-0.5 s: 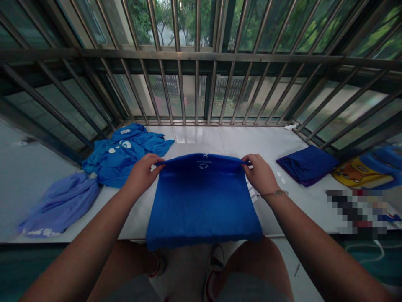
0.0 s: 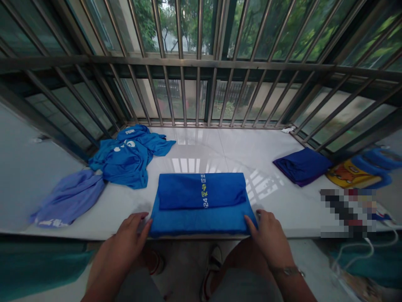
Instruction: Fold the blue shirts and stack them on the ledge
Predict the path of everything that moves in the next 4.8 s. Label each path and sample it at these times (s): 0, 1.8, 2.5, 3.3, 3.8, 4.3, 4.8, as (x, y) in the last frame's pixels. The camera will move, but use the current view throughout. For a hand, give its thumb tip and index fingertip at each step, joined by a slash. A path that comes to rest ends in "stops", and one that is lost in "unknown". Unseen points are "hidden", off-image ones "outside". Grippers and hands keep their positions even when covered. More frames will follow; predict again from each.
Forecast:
blue T-shirt with white and yellow lettering: (202, 202) (208, 228) (207, 209) (224, 201) (248, 201) (285, 177) (313, 159)
left hand: (151, 221)/(149, 214) (155, 243)/(158, 255) (163, 210)/(160, 203) (163, 197)/(163, 199) stops
right hand: (248, 214)/(254, 211) (269, 243)/(266, 247) (246, 205)/(256, 204) (195, 222)/(198, 198) (263, 192)/(256, 186) unknown

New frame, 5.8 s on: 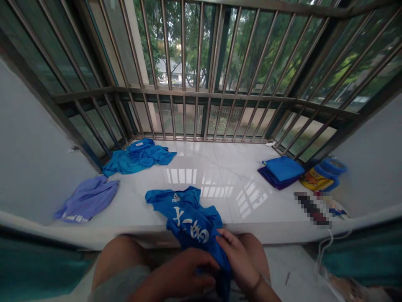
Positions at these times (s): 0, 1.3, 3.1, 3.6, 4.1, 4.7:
blue T-shirt with large white marathon print: (192, 222) (216, 238) (201, 262) (198, 253) (191, 217) (194, 194)
left hand: (207, 274)/(207, 262) (217, 241)/(220, 251) (148, 237)/(154, 229) (144, 252)/(146, 245) (138, 190)/(133, 195) (195, 186)/(193, 177)
right hand: (216, 234)/(211, 233) (211, 267)/(217, 236) (244, 258)/(236, 258) (259, 256)/(251, 252) (250, 197)/(250, 197) (205, 189)/(208, 178)

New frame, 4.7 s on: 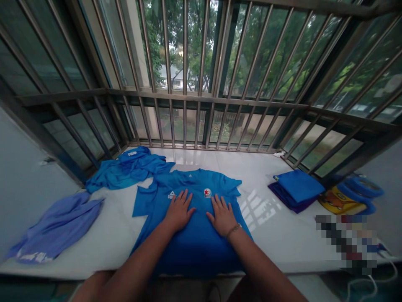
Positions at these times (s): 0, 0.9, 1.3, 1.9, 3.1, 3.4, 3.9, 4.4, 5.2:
blue T-shirt with large white marathon print: (193, 218) (196, 222) (197, 223) (195, 222) (196, 226) (192, 226) (191, 225) (192, 226) (191, 233)
left hand: (194, 207)/(192, 194) (164, 207)/(163, 203) (151, 233)/(157, 224) (151, 217)/(158, 208) (156, 192)/(156, 186) (156, 192)/(155, 186) (156, 192)/(156, 187) (156, 191)/(156, 186) (138, 233)/(144, 230)

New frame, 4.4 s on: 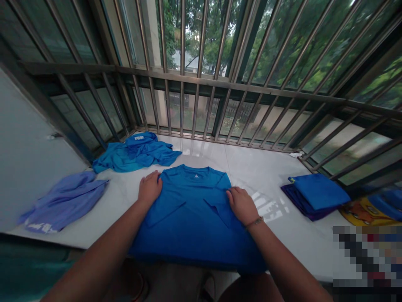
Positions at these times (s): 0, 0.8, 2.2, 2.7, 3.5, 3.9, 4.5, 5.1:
blue T-shirt with large white marathon print: (195, 218) (193, 226) (201, 228) (199, 232) (204, 220) (200, 219) (215, 222) (245, 233)
left hand: (160, 178)/(160, 174) (139, 218)/(145, 216) (133, 264)/(125, 265) unknown
right hand: (226, 193)/(227, 191) (250, 227)/(244, 224) (261, 274)/(268, 277) (263, 278)/(265, 276) (259, 221)/(249, 220) (249, 224)/(255, 226) (185, 233)/(189, 215) (257, 231)/(250, 222)

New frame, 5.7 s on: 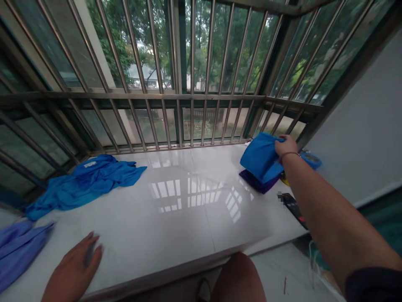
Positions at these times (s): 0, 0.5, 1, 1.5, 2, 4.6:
blue T-shirt with chest logos: (102, 169) (102, 169) (102, 169) (106, 171) (178, 251) outside
left hand: (101, 248)/(97, 238) (101, 239)/(101, 235) (99, 177)/(85, 172) (125, 179)/(121, 181) outside outside
right hand: (276, 132)/(276, 134) (212, 213)/(215, 200) (211, 218)/(213, 207) (212, 218)/(213, 208) (207, 220)/(207, 212) outside

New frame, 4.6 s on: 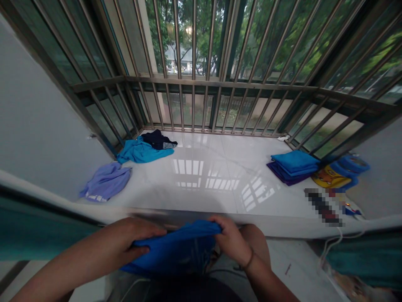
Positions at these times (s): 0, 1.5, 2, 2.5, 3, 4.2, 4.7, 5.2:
blue T-shirt with chest logos: (176, 247) (200, 180) (210, 189) (204, 191) (205, 192) (198, 193) (204, 193) (205, 194)
left hand: (152, 239)/(161, 227) (204, 248)/(214, 233) (197, 191)/(193, 180) (190, 197)/(190, 188) (194, 189)/(192, 179) (176, 183)/(177, 179) (190, 190)/(190, 189) (192, 191)/(189, 187)
right hand: (211, 235)/(205, 234) (275, 166)/(268, 156) (230, 194)/(233, 185) (240, 193)/(238, 186) (244, 193)/(250, 188) (208, 183)/(213, 174) stops

